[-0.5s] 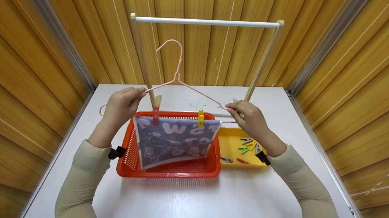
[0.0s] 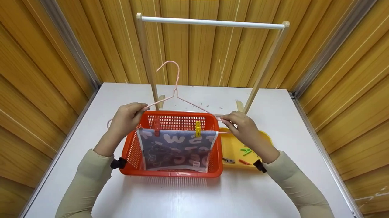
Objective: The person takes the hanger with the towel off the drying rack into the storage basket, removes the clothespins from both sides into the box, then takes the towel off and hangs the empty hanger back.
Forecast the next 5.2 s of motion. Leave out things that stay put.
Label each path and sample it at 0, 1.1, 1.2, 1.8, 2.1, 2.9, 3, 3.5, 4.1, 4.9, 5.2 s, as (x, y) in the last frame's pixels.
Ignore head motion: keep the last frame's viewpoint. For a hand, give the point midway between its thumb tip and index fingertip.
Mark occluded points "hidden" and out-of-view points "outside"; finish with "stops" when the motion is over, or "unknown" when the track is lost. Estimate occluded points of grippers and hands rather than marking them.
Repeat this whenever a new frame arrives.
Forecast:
pink wire hanger: (176, 96) (180, 111) (180, 112) (180, 114) (179, 116) stops
red clothespin: (157, 127) (166, 139) stops
yellow clothespin: (198, 128) (199, 138) stops
left hand: (151, 111) (161, 125) (162, 125) (162, 128) (162, 128) (162, 131) (163, 131) (169, 125) (170, 135) stops
right hand: (225, 123) (221, 132) (220, 132) (220, 131) (220, 130) (218, 129) (218, 129) (220, 130) (224, 133) (230, 135) (230, 135)

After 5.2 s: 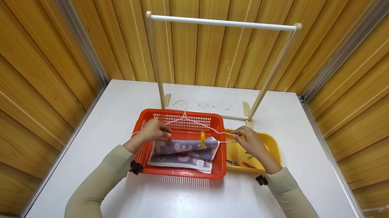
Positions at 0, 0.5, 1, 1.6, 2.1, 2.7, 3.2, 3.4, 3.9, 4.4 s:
red clothespin: (169, 138) (169, 137) (169, 133) (178, 128) (187, 128) (200, 130) (209, 132) (210, 132) (214, 134) (215, 135)
left hand: (174, 137) (175, 136) (175, 133) (182, 126) (191, 126) (203, 130) (212, 133) (214, 134) (216, 136) (218, 137)
right hand: (235, 137) (234, 136) (234, 135) (232, 132) (230, 133) (225, 136) (221, 136) stops

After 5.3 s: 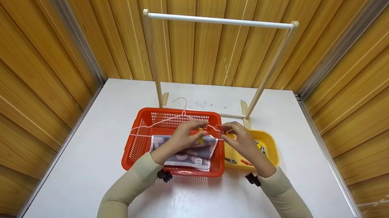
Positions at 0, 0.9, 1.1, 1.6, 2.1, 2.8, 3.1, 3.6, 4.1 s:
red clothespin: (220, 128) (242, 127) (241, 129) (238, 137) (235, 140) (232, 142) stops
left hand: (211, 130) (202, 129) (203, 131) (206, 133) stops
right hand: (224, 133) (244, 131) (244, 134) (241, 141) (234, 142) (232, 145) (234, 146) (235, 147) (236, 140)

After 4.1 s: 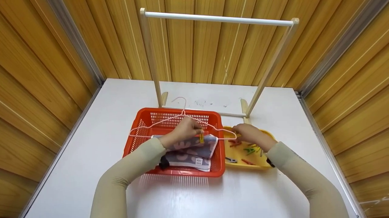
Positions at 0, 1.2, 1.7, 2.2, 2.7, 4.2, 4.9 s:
yellow clothespin: (202, 136) (209, 125) (215, 125) (217, 125) (218, 123) (240, 139) (241, 144)
left hand: (207, 134) (212, 126) (217, 127) (219, 127) (217, 126) (184, 129) (175, 123)
right hand: (237, 139) (228, 128) (223, 128) (221, 128) (222, 126) (246, 142) (246, 145)

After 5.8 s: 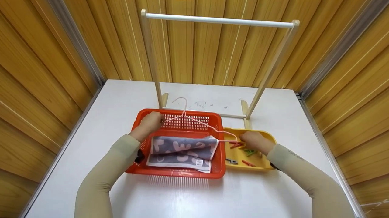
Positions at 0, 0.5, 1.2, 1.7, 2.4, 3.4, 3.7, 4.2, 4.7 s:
pink wire hanger: (184, 115) (184, 112) (186, 110) (187, 109) (190, 108) (195, 105) (197, 103) (201, 101) (200, 104)
purple patterned towel: (182, 153) (182, 153) (182, 152) (181, 151) (181, 149) (184, 147) (184, 146) (186, 144) (190, 139)
left hand: (166, 125) (166, 123) (168, 120) (169, 119) (175, 115) (191, 132) (191, 132) (194, 127) (194, 122)

